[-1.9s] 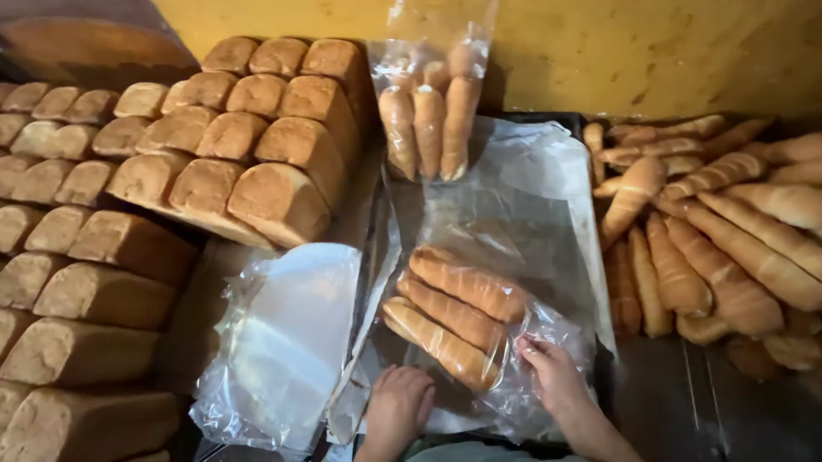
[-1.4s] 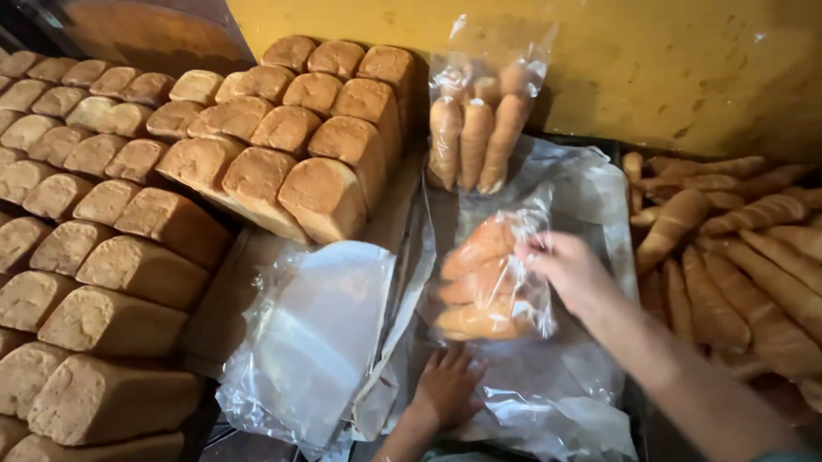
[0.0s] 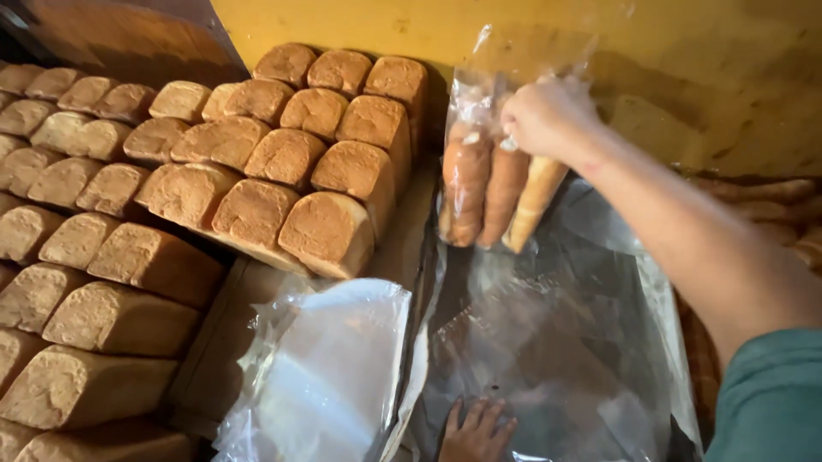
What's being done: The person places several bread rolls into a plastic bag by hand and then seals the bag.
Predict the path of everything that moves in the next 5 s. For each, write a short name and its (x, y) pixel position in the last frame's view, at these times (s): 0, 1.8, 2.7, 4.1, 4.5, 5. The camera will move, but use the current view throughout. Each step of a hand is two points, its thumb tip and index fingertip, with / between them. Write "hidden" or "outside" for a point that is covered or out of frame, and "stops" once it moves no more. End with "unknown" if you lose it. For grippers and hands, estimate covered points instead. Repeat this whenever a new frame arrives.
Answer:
clear bag filled with bread rolls: (501, 177) (525, 188) stops
clear plastic bag: (520, 353) (564, 385) (563, 387) (553, 376) stops
left hand: (508, 434)/(510, 419) (541, 458)/(545, 417) outside/(568, 458) outside (581, 461)/outside (560, 431)/(551, 435)

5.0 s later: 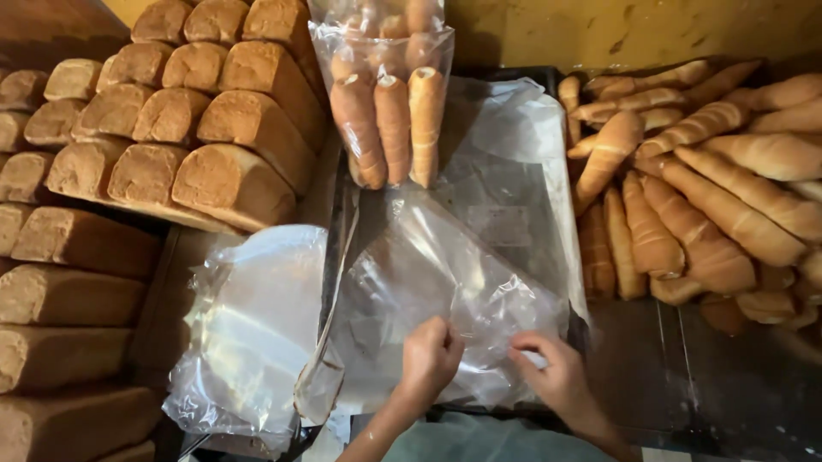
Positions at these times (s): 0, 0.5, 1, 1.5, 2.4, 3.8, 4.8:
clear plastic bag: (450, 289) (457, 276) (451, 266) (463, 262) (452, 281) (456, 282) (453, 288)
thick cone-shaped bread roll: (696, 237) (696, 237) (696, 237) (696, 237) (696, 237) (775, 367) (641, 354)
left hand: (456, 334)/(446, 339) (484, 372)/(472, 373) (467, 343)/(462, 344) (486, 360)/(482, 360) (467, 337)/(452, 312) (471, 339)/(459, 318) (468, 337)/(458, 317)
right hand: (517, 345)/(526, 341) (473, 339)/(516, 275) (486, 348)/(484, 308) (487, 334)/(537, 280) (670, 314)/(702, 300) (738, 371)/(814, 362) (634, 387)/(668, 342)

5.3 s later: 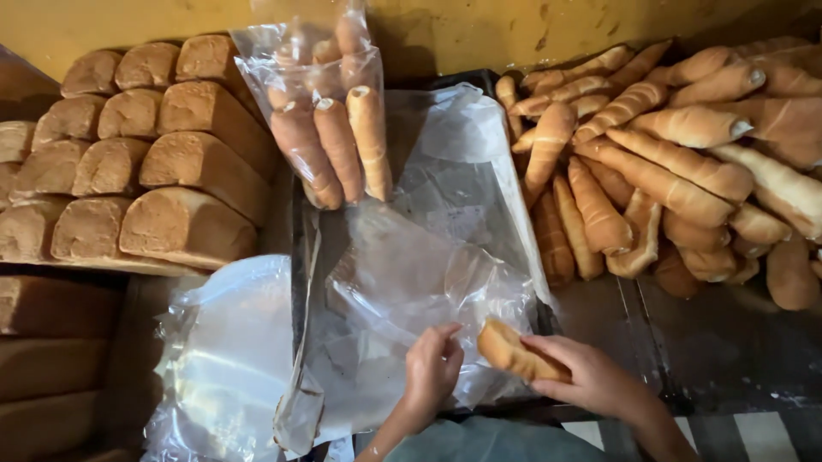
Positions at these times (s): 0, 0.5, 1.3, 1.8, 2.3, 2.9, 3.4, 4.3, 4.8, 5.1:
thick cone-shaped bread roll: (520, 353) (477, 339) (452, 302) (448, 291) (429, 281) (434, 267) stops
cone-shaped bread roll: (597, 209) (597, 209) (597, 209) (597, 209) (597, 209) (597, 209) (594, 203) (526, 366) (432, 313) (429, 309)
left hand: (455, 343)/(455, 325) (490, 362)/(498, 350) (490, 359)/(496, 349) (493, 382)/(501, 372) (453, 361)/(460, 349) (445, 354)/(453, 335) (442, 354)/(452, 330) (447, 358)/(448, 348) (462, 373)/(477, 363) (467, 372)/(480, 358)
right hand: (535, 387)/(525, 338) (492, 357)/(487, 336) (469, 337)/(458, 298) (465, 320)/(450, 284) (457, 310)/(437, 289) (518, 349)/(505, 331) (608, 248)/(608, 218) (499, 355)/(488, 323) (424, 299)/(418, 292) (436, 298)/(420, 289)

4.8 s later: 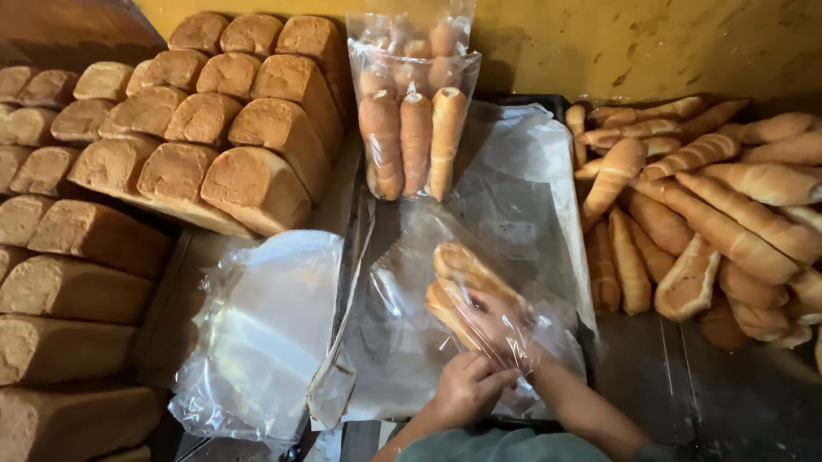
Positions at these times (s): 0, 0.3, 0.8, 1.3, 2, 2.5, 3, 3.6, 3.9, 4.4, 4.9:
cone-shaped bread roll: (462, 321) (460, 316) (437, 304) stops
long pale-bottomed bread roll: (687, 278) (687, 278) (682, 281) (708, 304) (729, 331) (687, 372) (550, 403) (484, 358) (475, 349) (431, 337) (424, 331)
left hand: (497, 380)/(517, 372) (502, 381)/(519, 369) (485, 367)/(503, 357) (487, 367)/(501, 354) (487, 364)/(502, 351) (488, 360)/(501, 345) (481, 365)/(474, 354) (469, 385)/(464, 377) (465, 399)/(467, 382) (468, 403)/(475, 391) (479, 415)/(487, 402)
right hand: (463, 304)/(455, 296) (473, 305)/(457, 294) (668, 309)/(701, 298) (697, 326)/(726, 327) (780, 347)/(803, 343) (751, 352)/(710, 330) (540, 392)/(530, 365) (490, 348)/(476, 333) (477, 339)/(470, 323) (442, 330)/(436, 318) (454, 366)/(435, 347)

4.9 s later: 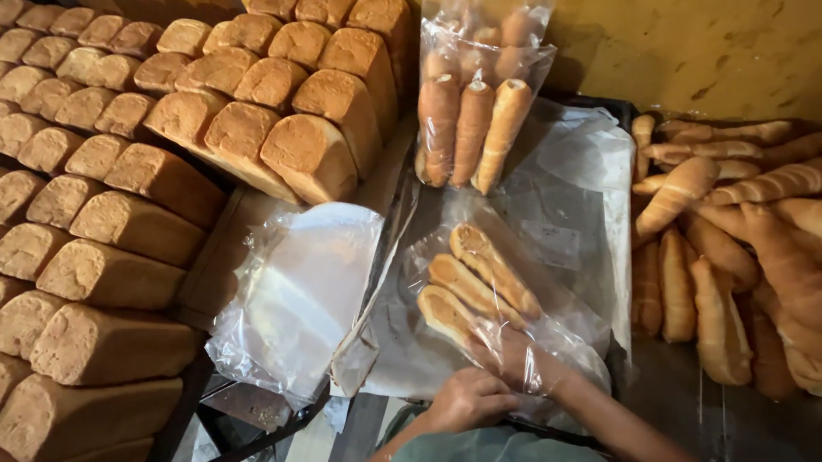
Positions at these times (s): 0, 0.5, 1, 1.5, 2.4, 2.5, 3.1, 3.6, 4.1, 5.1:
clear plastic bag: (491, 302) (492, 311) (491, 321) (496, 319) (500, 323) (496, 319) (474, 310) (502, 315) (504, 316) (494, 309)
long pale-bottomed bread roll: (455, 322) (430, 308) (410, 299) stops
wide cone-shaped bread roll: (721, 323) (721, 323) (721, 323) (729, 316) (540, 361) (511, 349) (470, 332) (481, 331) (482, 329) (482, 336)
left hand: (505, 415)/(516, 404) (515, 435)/(535, 427) (510, 422)/(509, 415) (518, 420)/(520, 410) (537, 435)/(540, 423) (529, 435)/(536, 424) (434, 341)/(452, 316) (424, 337)/(445, 295) (437, 327)/(457, 299) (457, 324)/(475, 303)
right hand: (483, 362)/(467, 340) (455, 346)/(437, 322) (576, 402)/(568, 384) (710, 362)/(758, 341) (600, 373)/(579, 371) (564, 354)/(548, 354) (505, 341)/(496, 323) (518, 356)/(505, 328) (509, 355)/(501, 346) (658, 327)/(696, 317)

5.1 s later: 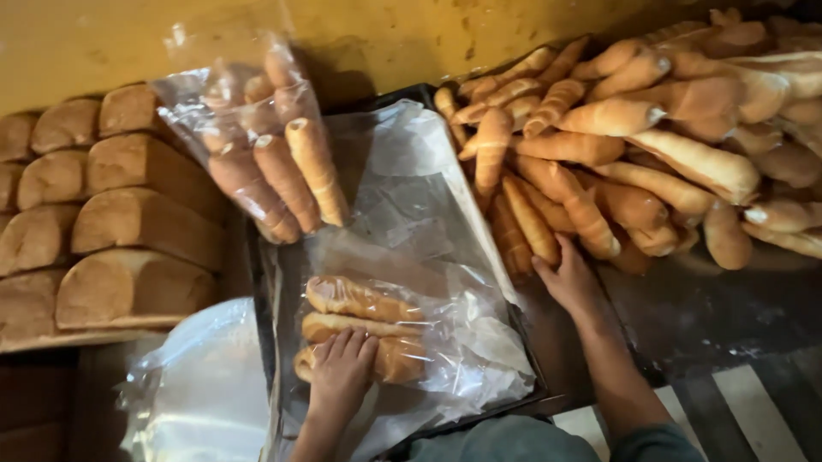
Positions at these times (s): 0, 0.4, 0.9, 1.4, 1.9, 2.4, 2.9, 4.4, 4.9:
clear plastic bag: (392, 331) (392, 340) (385, 341) (386, 337) (391, 335) (377, 347) (383, 345) (392, 342) (390, 343)
slender golden bread roll: (530, 222) (553, 277) (446, 328) (377, 330) (359, 332) (370, 335) stops
long tapered bread roll: (584, 212) (584, 212) (584, 212) (584, 212) (584, 212) (584, 212) (551, 248) (439, 302) (424, 298)
left hand: (366, 366)/(372, 337) (366, 367)/(368, 347) (379, 386)/(369, 339) (372, 380)/(372, 336) (373, 374)/(377, 336) (389, 356)/(370, 312) stops
right hand: (534, 258)/(557, 233) (600, 300)/(592, 271) (488, 346)/(477, 311) (409, 342)/(392, 315) (411, 335)/(397, 317) (442, 358)/(423, 334) (575, 269)/(582, 233) (485, 304)/(476, 290) (473, 290)/(459, 289)

